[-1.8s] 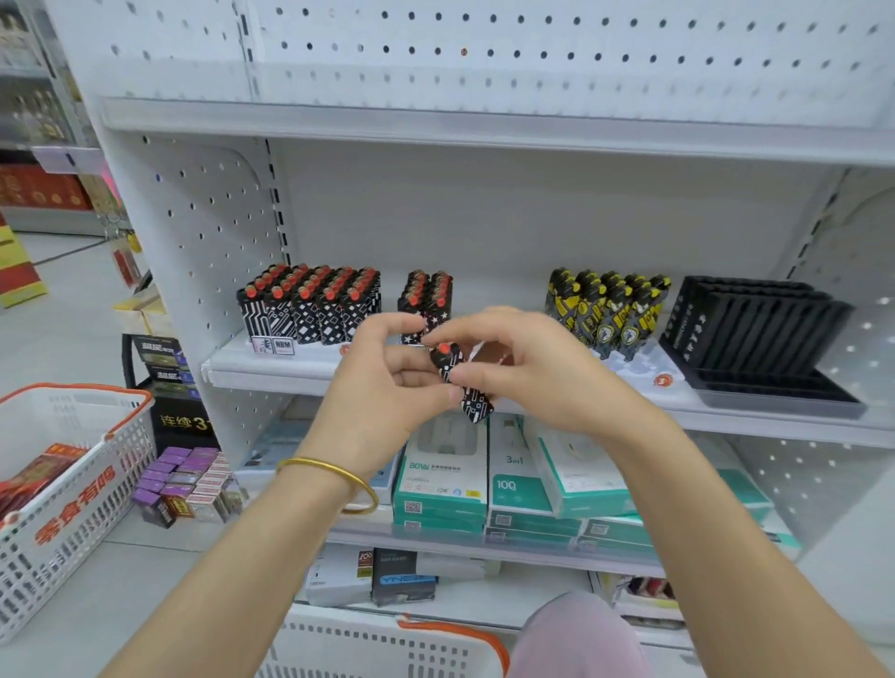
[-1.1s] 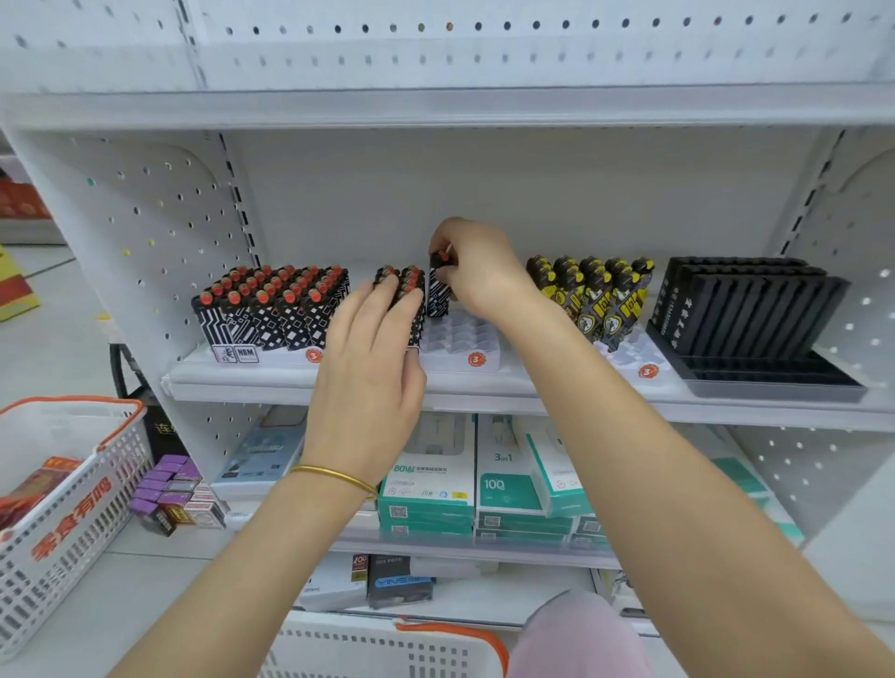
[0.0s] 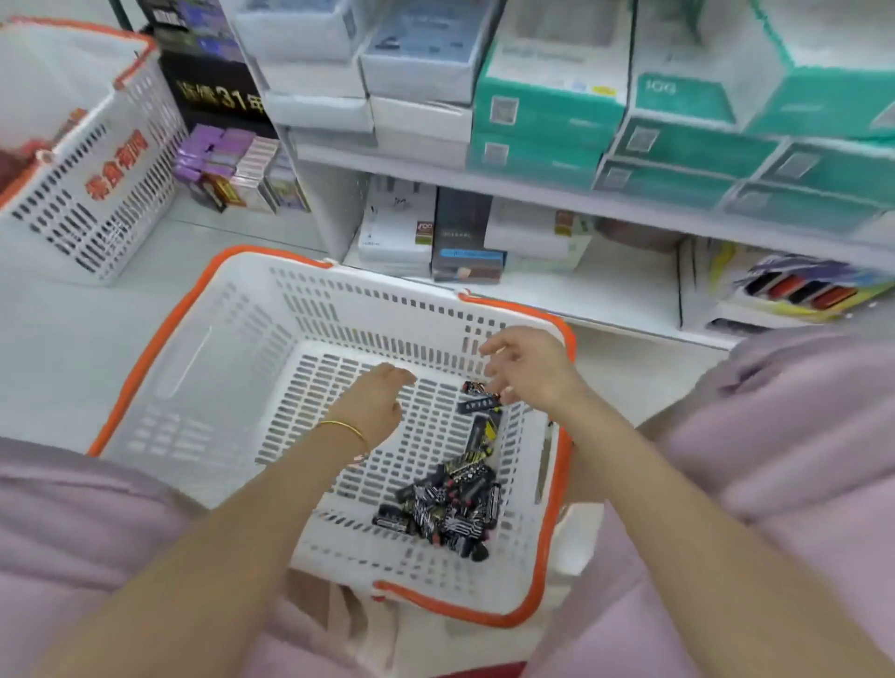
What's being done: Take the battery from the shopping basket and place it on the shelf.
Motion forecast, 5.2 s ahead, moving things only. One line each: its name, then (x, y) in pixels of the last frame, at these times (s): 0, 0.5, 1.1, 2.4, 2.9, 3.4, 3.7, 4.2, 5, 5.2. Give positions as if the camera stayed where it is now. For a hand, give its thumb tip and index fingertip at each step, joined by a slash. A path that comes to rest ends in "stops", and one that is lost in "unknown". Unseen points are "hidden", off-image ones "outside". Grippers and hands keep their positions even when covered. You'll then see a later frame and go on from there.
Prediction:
yellow-and-black lighter: hidden hidden hidden hidden hidden hidden hidden hidden (419, 451) (420, 408)
left hand: (395, 394)/(415, 366) (491, 418)/(491, 376) (499, 453)/(468, 409) (390, 447)/(389, 421) (398, 460)/(389, 445) (423, 479)/(423, 448) (415, 517)/(427, 483) (419, 525)/(426, 477) (433, 474)/(426, 441) (474, 405)/(460, 389)
right hand: (502, 364)/(482, 357) (529, 360)/(509, 344) (519, 357)/(511, 344) (462, 360)/(456, 349) (463, 367)/(457, 353) (467, 371)/(462, 358) (461, 368)/(454, 356) (462, 372)/(455, 360) (474, 368)/(468, 357) (512, 346)/(502, 330)

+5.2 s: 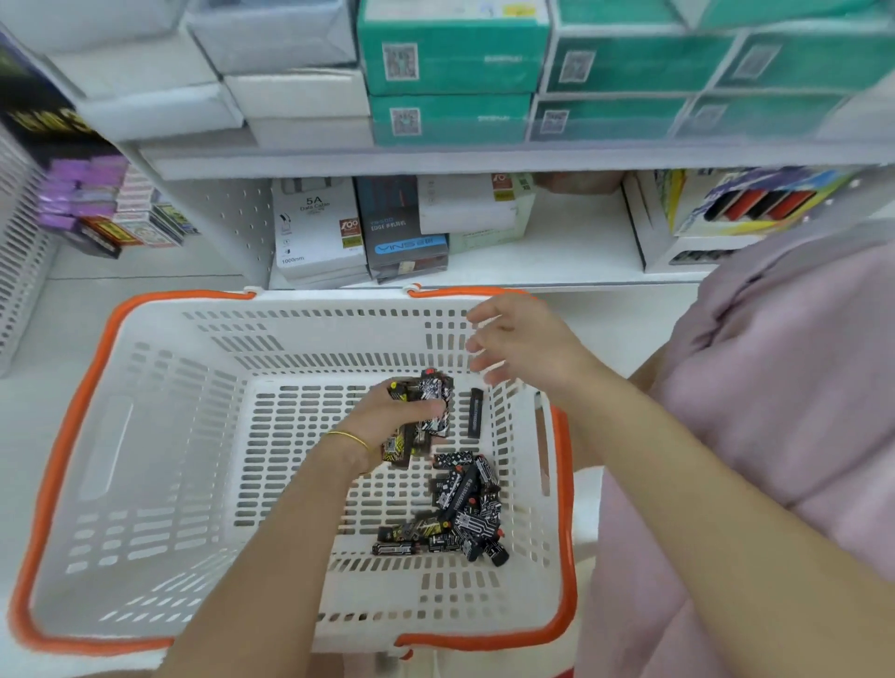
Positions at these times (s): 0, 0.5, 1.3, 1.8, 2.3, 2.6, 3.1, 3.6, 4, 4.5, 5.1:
black-and-white patterned lighter: (435, 400) (576, 207) hidden hidden hidden hidden hidden hidden hidden hidden hidden
black-and-white patterned lighter: hidden (521, 196) hidden hidden hidden hidden outside hidden outside hidden hidden
yellow-and-black lighter: (397, 425) (468, 272) hidden hidden hidden hidden hidden hidden hidden hidden hidden
left hand: (455, 407)/(435, 391) (591, 210)/(571, 197) unknown
right hand: (480, 335)/(465, 319) (573, 170)/(554, 144) unknown

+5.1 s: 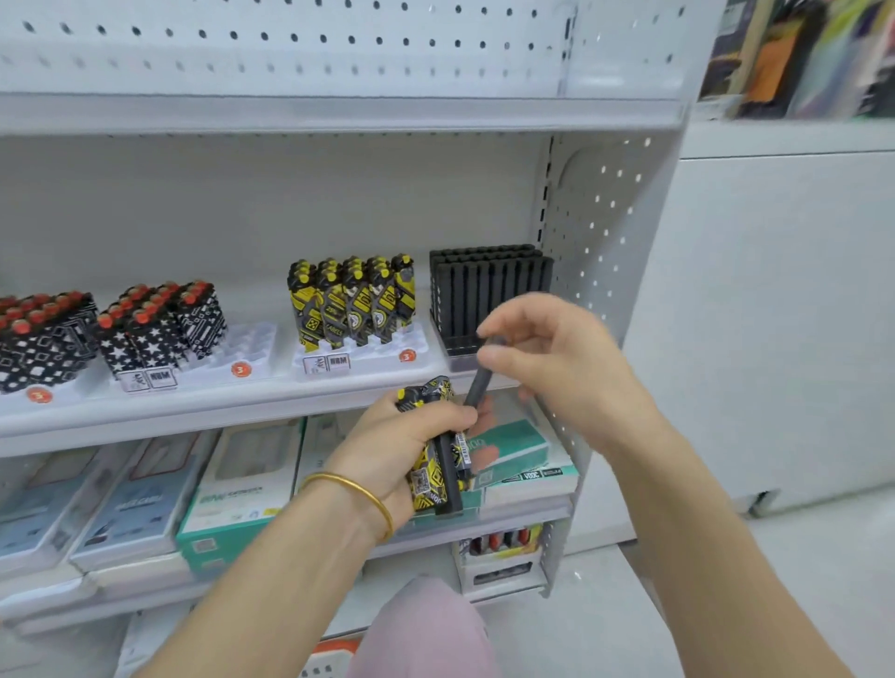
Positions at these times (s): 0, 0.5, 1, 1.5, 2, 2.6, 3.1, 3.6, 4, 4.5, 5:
slim black lighter: (482, 375) (462, 309) (452, 312) (448, 305) (448, 305) (448, 305) (448, 305) (448, 305) (448, 305) (448, 305) hidden
slim black lighter: (447, 470) (434, 476) (429, 478) (413, 466) (456, 427) (466, 387) (482, 295) (462, 304) (451, 299) (451, 299) hidden
yellow-and-black lighter: (456, 436) (445, 451) (451, 440) (418, 427) (420, 452) (437, 429) (447, 420) (447, 419) (432, 415) (381, 375) (402, 292)
yellow-and-black lighter: (421, 459) (404, 468) (400, 470) (392, 471) (393, 480) (416, 452) (415, 453) (401, 462) (381, 462) (314, 454) (338, 439)
black-and-white patterned lighter: hidden hidden hidden hidden hidden hidden (435, 440) (417, 422) (398, 422) (335, 421) (357, 414)
left hand: (483, 420)/(481, 407) (465, 432)/(468, 434) (454, 429)/(477, 416) (424, 411)/(437, 399) (407, 384)/(424, 405) (468, 391)/(454, 377) (458, 410)/(463, 397) (457, 417)/(470, 393) (438, 408)/(450, 391) (371, 386)/(388, 384) (391, 397)/(388, 379)
right hand: (478, 353)/(479, 334) (466, 284)/(460, 259) (460, 282)/(445, 254) (407, 480)/(444, 462) (471, 451)/(465, 449) (448, 430)/(439, 348) (474, 309)/(474, 269) (456, 316)/(461, 259) (482, 308)/(473, 242) (377, 382)/(358, 363) (414, 266)/(397, 252)

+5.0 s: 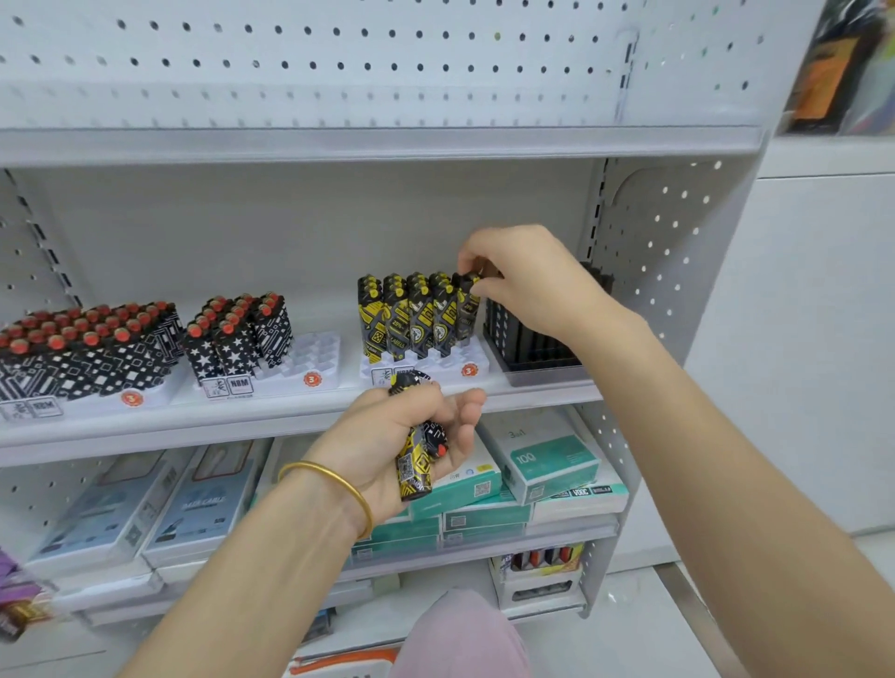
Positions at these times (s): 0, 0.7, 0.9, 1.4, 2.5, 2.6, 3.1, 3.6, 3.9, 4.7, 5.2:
yellow-and-black lighter: (466, 308) (456, 308) (398, 317) (370, 326) (369, 333) (369, 333) (369, 333) (369, 333) hidden hidden hidden
yellow-and-black lighter: (413, 450) (405, 451) (390, 460) (357, 472) (373, 373) (388, 321) (402, 327) (396, 328) hidden hidden hidden
black-and-white patterned lighter: (431, 426) (432, 408) (417, 416) (392, 417) (371, 443) (371, 420) (375, 428) (364, 419) (317, 387) (268, 332) (267, 334)
left hand: (463, 411)/(461, 393) (453, 405)/(462, 378) (440, 416)/(434, 398) (401, 430)/(419, 399) (418, 404)/(391, 391) (408, 415)/(389, 410) (373, 462)/(396, 409) (372, 427)/(384, 391) (299, 367)/(332, 364) (201, 389)/(231, 323) (200, 390)/(227, 318)
right hand: (477, 283)/(461, 269) (466, 276)/(450, 263) (407, 286)/(389, 271) (368, 286)/(351, 275) (365, 366)/(369, 344) (387, 296)/(405, 281) (369, 293)/(402, 271) (364, 299)/(401, 278) (344, 298)/(332, 293) (269, 306)/(254, 292) (276, 310)/(264, 300)

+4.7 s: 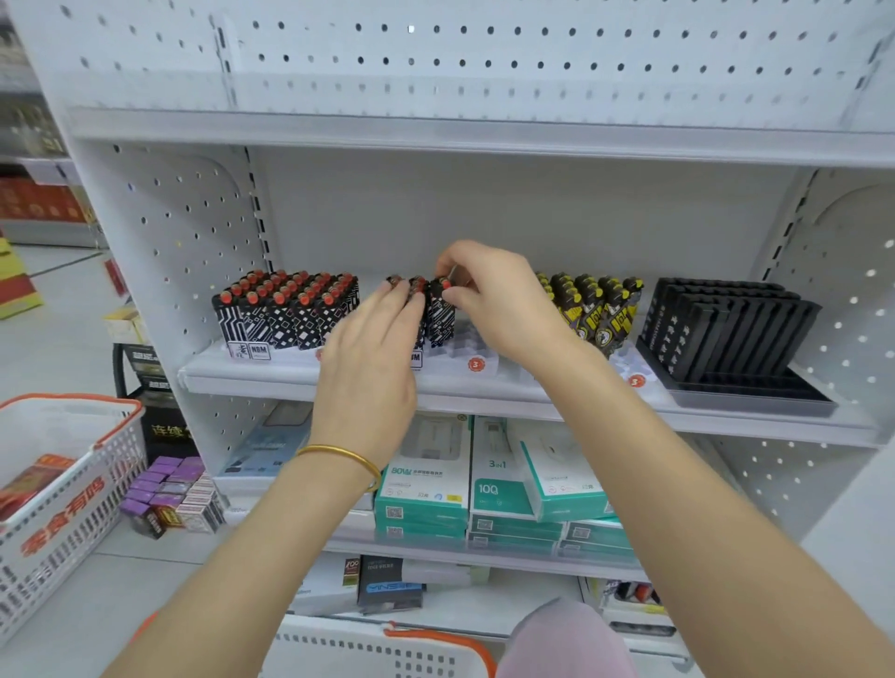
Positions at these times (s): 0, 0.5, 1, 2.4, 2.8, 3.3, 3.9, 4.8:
left hand: (390, 356)/(413, 300) (387, 357)/(410, 295) (362, 406)/(399, 344) outside outside outside outside outside
right hand: (447, 289)/(435, 274) (452, 293)/(441, 283) (492, 326)/(455, 285) outside outside outside outside outside

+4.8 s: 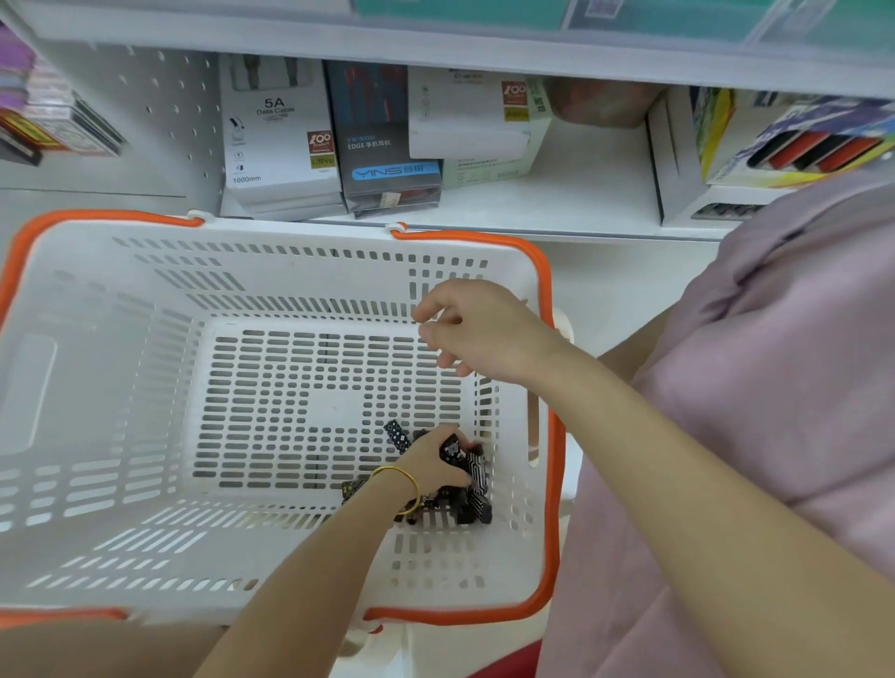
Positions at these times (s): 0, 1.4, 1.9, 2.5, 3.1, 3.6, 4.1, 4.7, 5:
slim black lighter: hidden (434, 243) outside hidden hidden hidden hidden hidden hidden
slim black lighter: hidden (375, 210) (489, 54) hidden hidden hidden hidden hidden hidden
bunch of patterned lighters: (456, 453) (307, 211) (400, 15) hidden hidden hidden hidden hidden hidden
left hand: (471, 476)/(469, 449) (393, 143)/(368, 90) outside unknown
right hand: (421, 318)/(410, 313) (440, 229)/(441, 222) (730, 29)/outside unknown

